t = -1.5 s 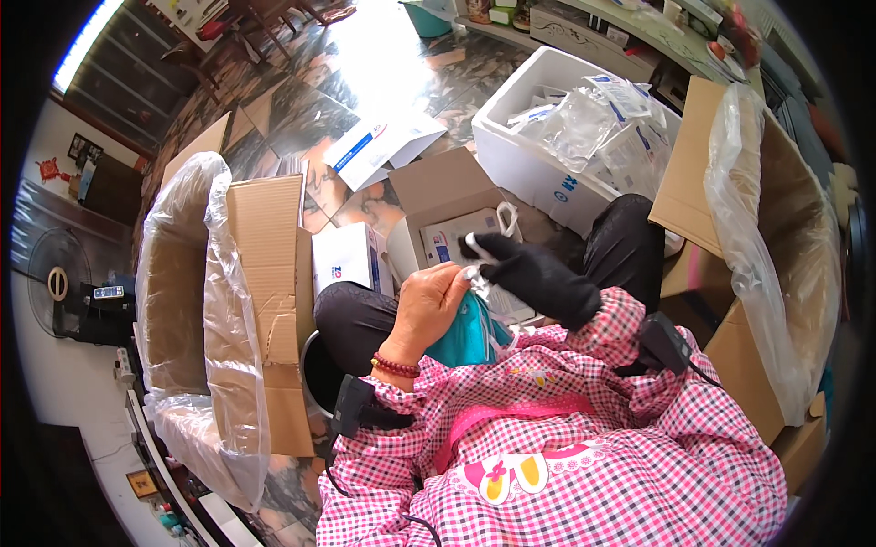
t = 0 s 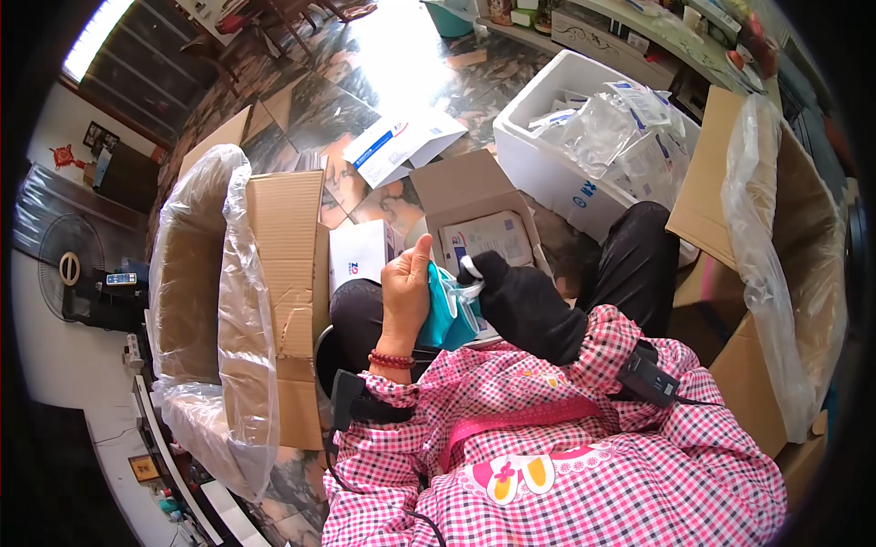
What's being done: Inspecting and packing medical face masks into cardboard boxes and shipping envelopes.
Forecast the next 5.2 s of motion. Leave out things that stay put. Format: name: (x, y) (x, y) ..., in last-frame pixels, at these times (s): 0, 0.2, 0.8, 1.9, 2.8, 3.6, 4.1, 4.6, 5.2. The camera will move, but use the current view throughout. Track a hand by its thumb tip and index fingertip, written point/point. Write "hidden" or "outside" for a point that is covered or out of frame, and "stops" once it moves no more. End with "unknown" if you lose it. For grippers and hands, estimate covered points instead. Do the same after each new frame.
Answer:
stack of teal face masks: (448, 309) (454, 317) (430, 280) (393, 285) (433, 339) (478, 312) (478, 323) (422, 293) (480, 338)
bunch of white elastic ear straps: (469, 278) (516, 255) (486, 271) (554, 314) (479, 300) (502, 264) (503, 271) (548, 271) (495, 274)
left hand: (420, 236)/(429, 273) (446, 245)/(439, 277) (386, 208)/(397, 251) (363, 234)/(382, 237) (394, 263)/(428, 308) (476, 298)/(461, 301) (477, 303)/(483, 297) (398, 278)/(406, 267) (463, 314)/(470, 302)
right hand: (485, 294)/(475, 271) (501, 298)/(488, 288) (470, 292)/(464, 272) (539, 321)/(535, 328) (473, 333)/(472, 314) (498, 296)/(497, 284) (505, 312)/(508, 309) (544, 282)/(535, 264) (496, 295)/(494, 281)

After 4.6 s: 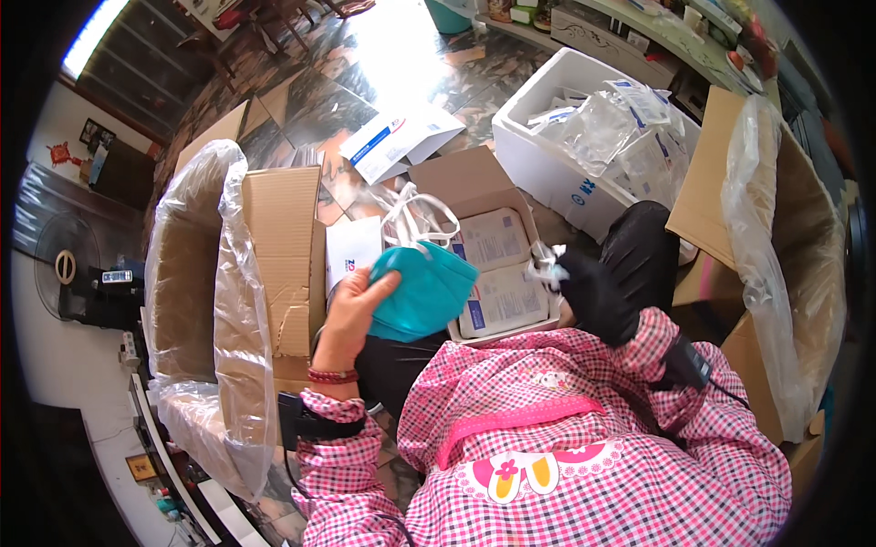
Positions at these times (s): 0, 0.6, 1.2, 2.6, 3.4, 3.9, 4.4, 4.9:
stack of teal face masks: (419, 291) (478, 337) (481, 330) (503, 335) (487, 330) (489, 318) (511, 346) (470, 297)
bunch of white elastic ear straps: (546, 269) (493, 272) (484, 276) (520, 268) (484, 272) (507, 321) (525, 258) (536, 359)
left hand: (394, 276)/(403, 265) (461, 313)/(468, 300) (470, 271)/(465, 273) (498, 283)/(491, 293) (476, 265)/(478, 276) (479, 256)/(473, 280) (515, 296)/(502, 304) (442, 252)/(452, 261)
right hand: (543, 280)/(533, 262) (494, 293)/(492, 279) (494, 292)/(485, 273) (521, 278)/(518, 264) (503, 299)/(501, 296) (512, 357)/(501, 351) (532, 271)/(528, 259) (522, 393)/(512, 386)

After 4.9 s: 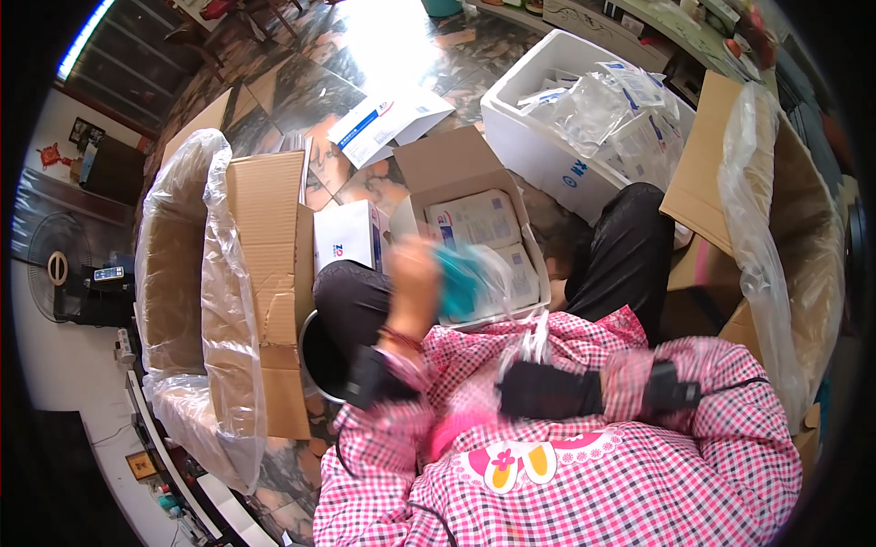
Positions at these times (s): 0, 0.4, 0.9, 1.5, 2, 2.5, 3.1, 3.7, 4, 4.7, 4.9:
stack of teal face masks: (458, 282) (415, 270) (443, 294) (345, 223) (413, 300) (402, 306) (321, 253) (382, 254) (435, 290) (289, 269) (178, 298)
bunch of white elastic ear straps: (527, 345) (504, 241) (477, 241) (490, 345) (466, 234) (450, 296) (470, 310) (433, 293) (497, 199) (534, 252) (628, 210)
left hand: (429, 236)/(440, 245) (380, 209)/(397, 228) (422, 219)/(434, 243) (318, 195)/(340, 209) (402, 220)/(416, 254) (392, 226)/(401, 261) (300, 212)/(314, 216) (336, 207)/(363, 233) (408, 231)/(424, 256) (227, 242)/(252, 253) (146, 294)/(163, 282)
right hand: (513, 380)/(503, 373) (510, 263)/(493, 236) (471, 272)/(468, 240) (493, 383)/(483, 377) (451, 232)/(433, 221) (437, 293)/(425, 279) (474, 328)/(453, 319) (418, 296)/(415, 296) (487, 206)/(458, 207) (541, 264)/(526, 259) (658, 150)/(645, 155)

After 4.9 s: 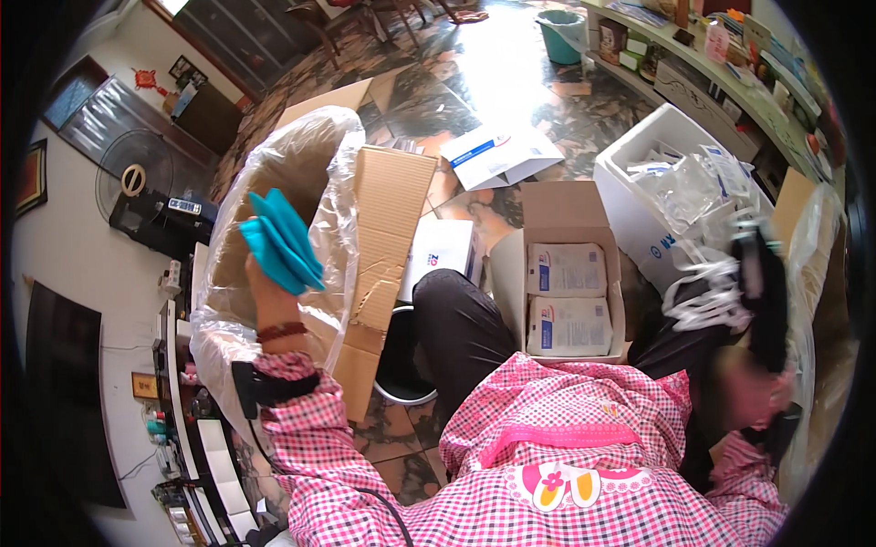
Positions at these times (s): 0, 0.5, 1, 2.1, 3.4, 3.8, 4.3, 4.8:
stack of teal face masks: (281, 243) (274, 284) hidden hidden hidden hidden hidden hidden
bunch of white plastic mask packets: (568, 327) (568, 327) (568, 327) (577, 335) (577, 370) (576, 366) (585, 349) (589, 363)
left hand: (251, 227)/(272, 222) (239, 246)/(236, 254) (362, 210)/(362, 201) (562, 326)/(558, 307) (566, 320)/(561, 321) (570, 311)/(567, 322) (584, 306)/(577, 318) (583, 313)/(575, 321)

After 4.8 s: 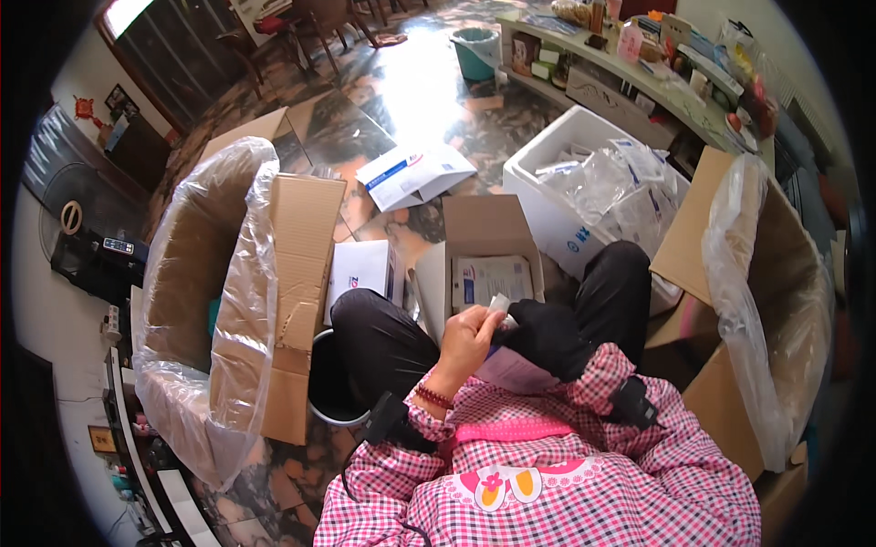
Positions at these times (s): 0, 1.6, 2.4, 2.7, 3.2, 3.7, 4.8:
bunch of white plastic mask packets: (512, 358) (490, 359) (527, 330) (506, 301) (512, 298) (497, 301) (539, 313)
left hand: (498, 313)/(493, 323) (466, 294)/(477, 304) (500, 329)/(500, 328) (475, 311)/(477, 308) (502, 381)/(500, 370) (516, 367)/(518, 365) (506, 319)/(512, 307)
right hand: (502, 328)/(509, 323) (490, 370)/(510, 368) (535, 274)/(533, 253) (539, 292)/(531, 278) (540, 290)/(538, 282) (537, 299)/(540, 293) (588, 278)/(590, 279)

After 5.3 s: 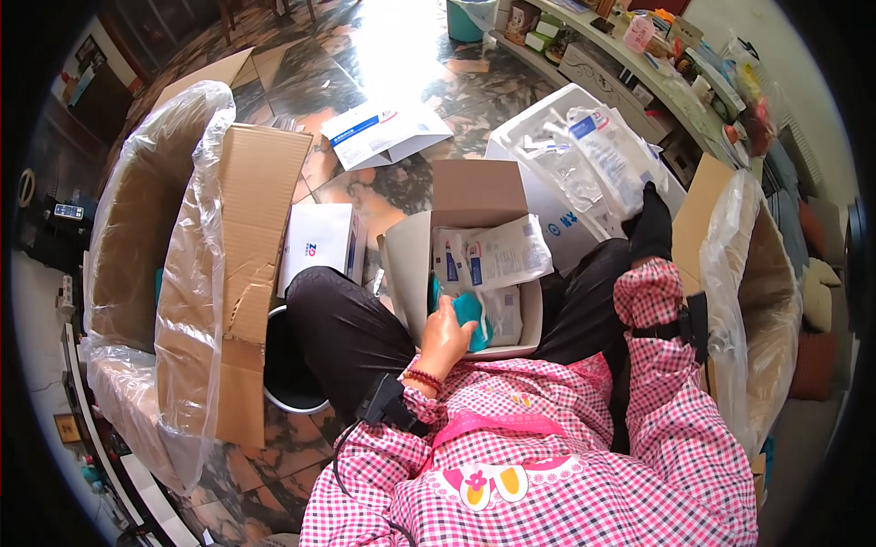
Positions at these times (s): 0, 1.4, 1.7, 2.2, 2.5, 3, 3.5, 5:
bunch of white plastic mask packets: (616, 159) (591, 170) hidden hidden hidden hidden hidden hidden
white plastic mask packet: (504, 254) (511, 269) (615, 157) (611, 189) (611, 189) (584, 150) (576, 169) hidden
teal folded face mask: hidden (454, 274) (480, 301) (486, 316) (480, 324) stops
white foam box of wrappers: (583, 176) (583, 176) (583, 176) (583, 176) (580, 172) (585, 173) (585, 173) (558, 166)
left hand: (474, 321)/(453, 304) (461, 285)/(447, 271) (467, 305)/(450, 283) (470, 314)/(451, 289) (466, 317)/(450, 298) (464, 317)/(451, 305) (466, 322)/(452, 312) (461, 327)/(447, 290)
right hand: (640, 184)/(635, 188) (539, 271)/(537, 251) (644, 190)/(661, 185) (542, 180)/(531, 159) (539, 188)/(535, 169) (622, 142)/(631, 133) (590, 160)/(607, 137) (520, 194)/(532, 184)

